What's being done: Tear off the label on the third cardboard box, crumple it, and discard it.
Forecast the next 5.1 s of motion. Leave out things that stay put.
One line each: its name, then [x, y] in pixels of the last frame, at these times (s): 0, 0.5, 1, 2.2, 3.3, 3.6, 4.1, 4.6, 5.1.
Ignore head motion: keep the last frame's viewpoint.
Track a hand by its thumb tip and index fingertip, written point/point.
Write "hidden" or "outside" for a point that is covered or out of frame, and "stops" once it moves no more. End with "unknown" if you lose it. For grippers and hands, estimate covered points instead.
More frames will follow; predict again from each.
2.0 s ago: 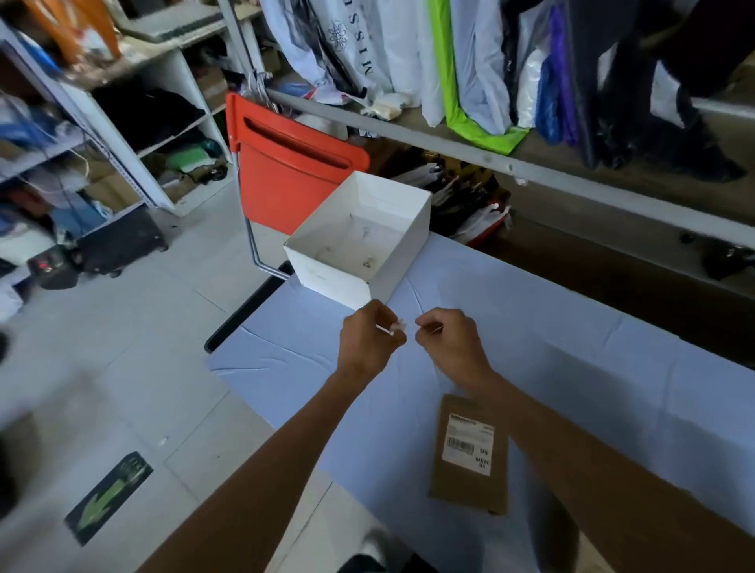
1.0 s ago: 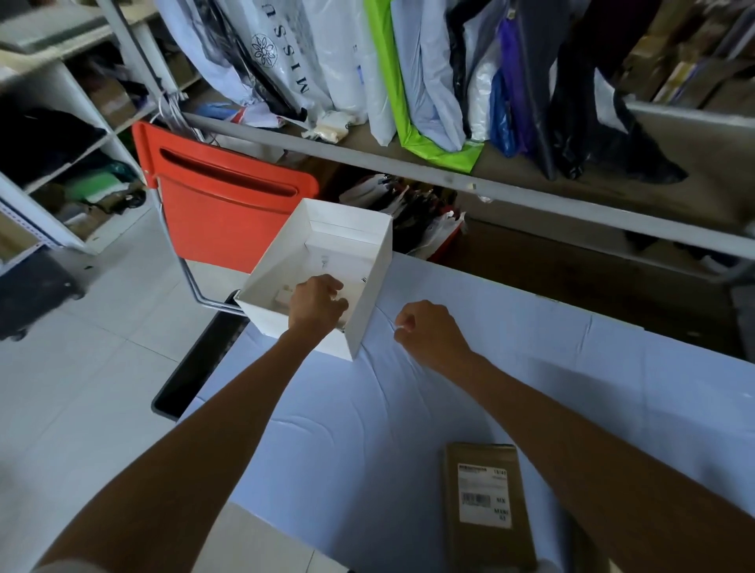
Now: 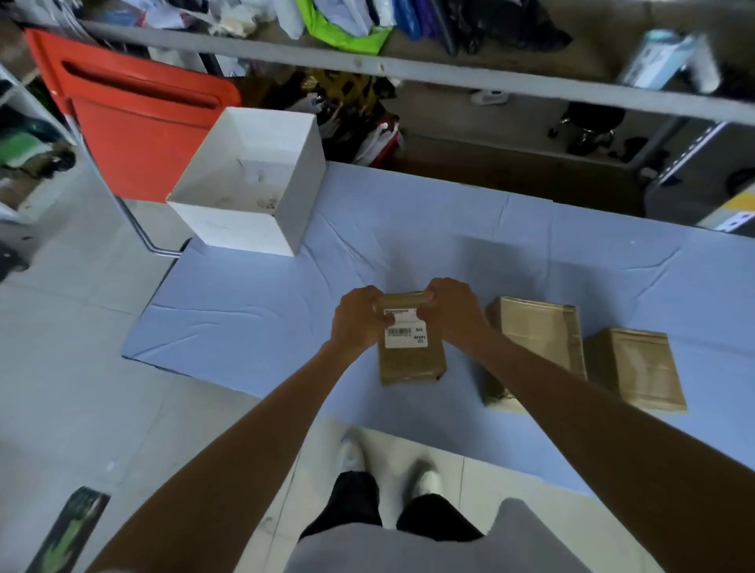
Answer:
left hand: [390, 317]/[386, 304] [387, 319]/[388, 305] [386, 325]/[387, 305] [399, 336]/[389, 308] [408, 332]/[398, 299] stops
right hand: [424, 308]/[427, 298] [421, 336]/[436, 321] [420, 358]/[441, 322] [425, 364]/[448, 307] [424, 360]/[438, 306] stops

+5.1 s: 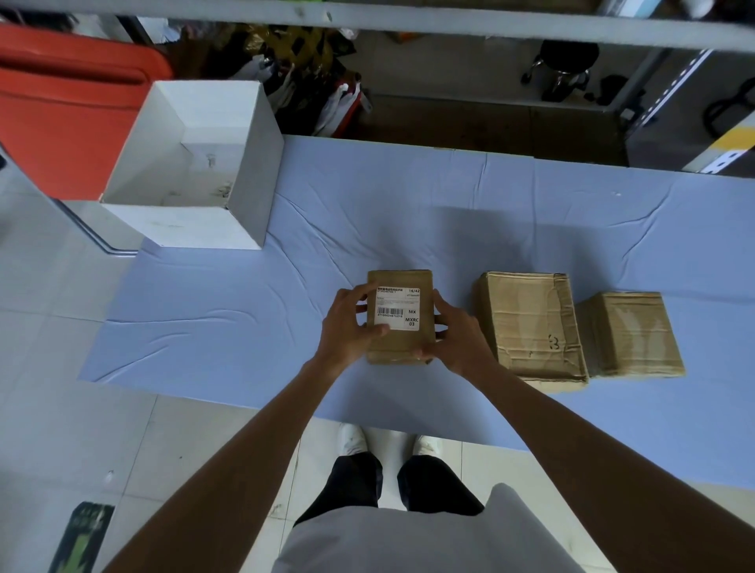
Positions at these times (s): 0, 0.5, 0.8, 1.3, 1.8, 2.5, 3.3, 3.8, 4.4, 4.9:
left hand: [391, 325]/[374, 287] [389, 322]/[374, 293] [389, 322]/[374, 291] [388, 322]/[375, 291] [383, 326]/[390, 306] [389, 317]/[376, 297] [372, 283]/[373, 291] [378, 287]/[379, 293] [383, 300]/[377, 284] [383, 294]/[378, 286]

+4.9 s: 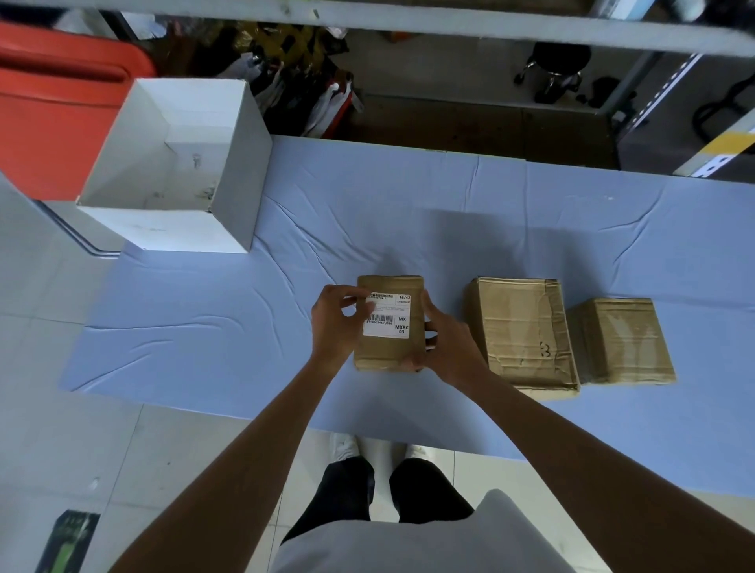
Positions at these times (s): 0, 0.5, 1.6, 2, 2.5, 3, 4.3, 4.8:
left hand: [372, 301]/[367, 293] [372, 298]/[367, 294] [373, 299]/[369, 302] [374, 300]/[369, 304] [373, 301]/[371, 305] [373, 300]/[370, 305] [372, 297]/[374, 301] [373, 298]/[377, 308]
right hand: [402, 352]/[421, 286] [405, 360]/[422, 286] [408, 351]/[424, 284] [406, 354]/[425, 284] [405, 348]/[424, 283] [408, 335]/[423, 282] [405, 346]/[425, 282] [402, 352]/[420, 290]

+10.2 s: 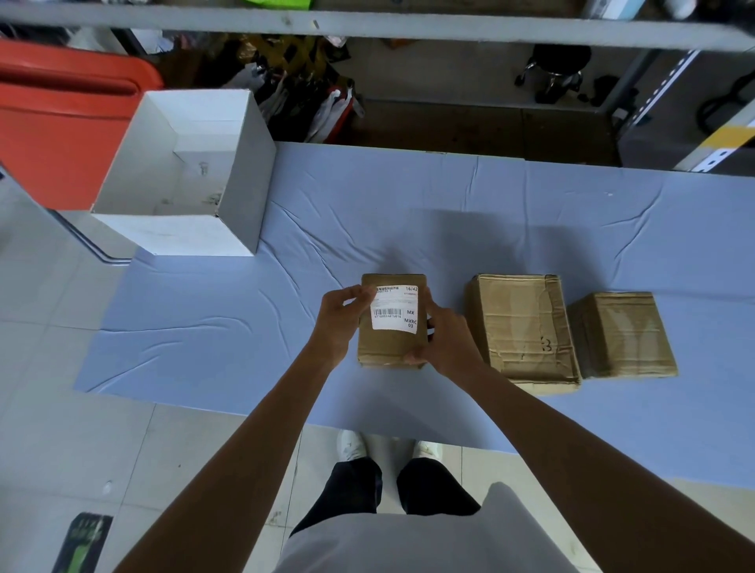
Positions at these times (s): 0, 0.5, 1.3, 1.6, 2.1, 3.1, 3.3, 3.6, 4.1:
small brown cardboard box: [393, 321] [392, 322] [404, 324] [400, 326] [402, 328] [397, 329] [398, 330] [402, 335] [393, 328]
white barcode label: [394, 308] [362, 296] [369, 301] [370, 303] [365, 307] [353, 311] [356, 309] [367, 313] [371, 306]
left hand: [372, 288]/[382, 295] [340, 293]/[351, 298] [343, 293]/[352, 296] [344, 295]/[353, 297] [345, 300]/[351, 300] [338, 305]/[343, 305] [339, 303]/[345, 305] [345, 303]/[347, 312] [345, 291]/[348, 297]
right hand: [402, 357]/[422, 285] [403, 352]/[425, 282] [422, 312]/[431, 284] [393, 332]/[432, 285] [402, 310]/[440, 279] [400, 327]/[423, 286] [419, 311]/[426, 286] [434, 312]/[432, 290] [430, 308]/[429, 288]

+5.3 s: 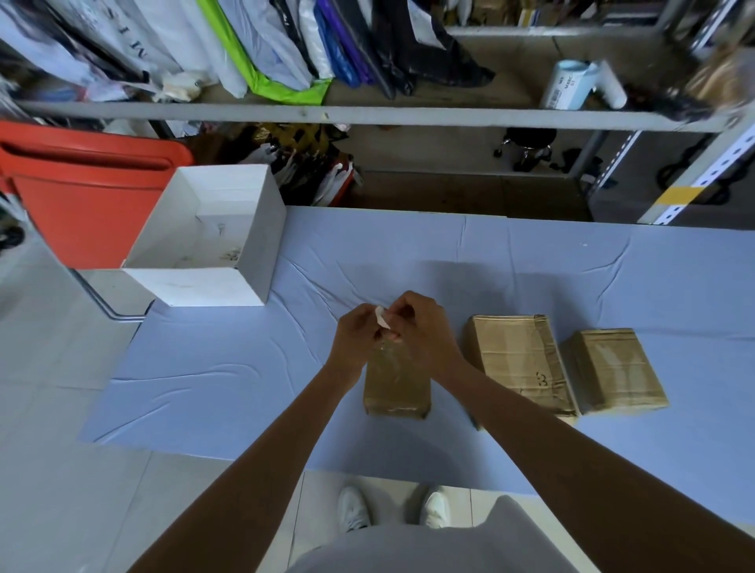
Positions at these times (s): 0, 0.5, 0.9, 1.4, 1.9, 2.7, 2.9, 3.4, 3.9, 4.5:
white barcode label: [382, 318] [381, 317] [387, 306] [388, 305] [393, 311] [387, 301] [391, 302] [400, 305] [337, 306] [187, 230]
left hand: [383, 317]/[387, 323] [378, 299]/[399, 311] [383, 309]/[390, 311] [394, 311]/[388, 306] [390, 302]/[394, 308] [381, 301]/[390, 304] [385, 301]/[392, 306] [393, 301]/[395, 304] [344, 307]/[337, 309] [186, 239]/[179, 234]
right hand: [383, 310]/[389, 317] [383, 309]/[379, 308] [382, 304]/[388, 302] [392, 301]/[391, 298] [400, 288]/[395, 300] [389, 291]/[383, 291] [405, 304]/[390, 297] [403, 298]/[404, 295] [345, 306]/[345, 303] [195, 234]/[188, 224]

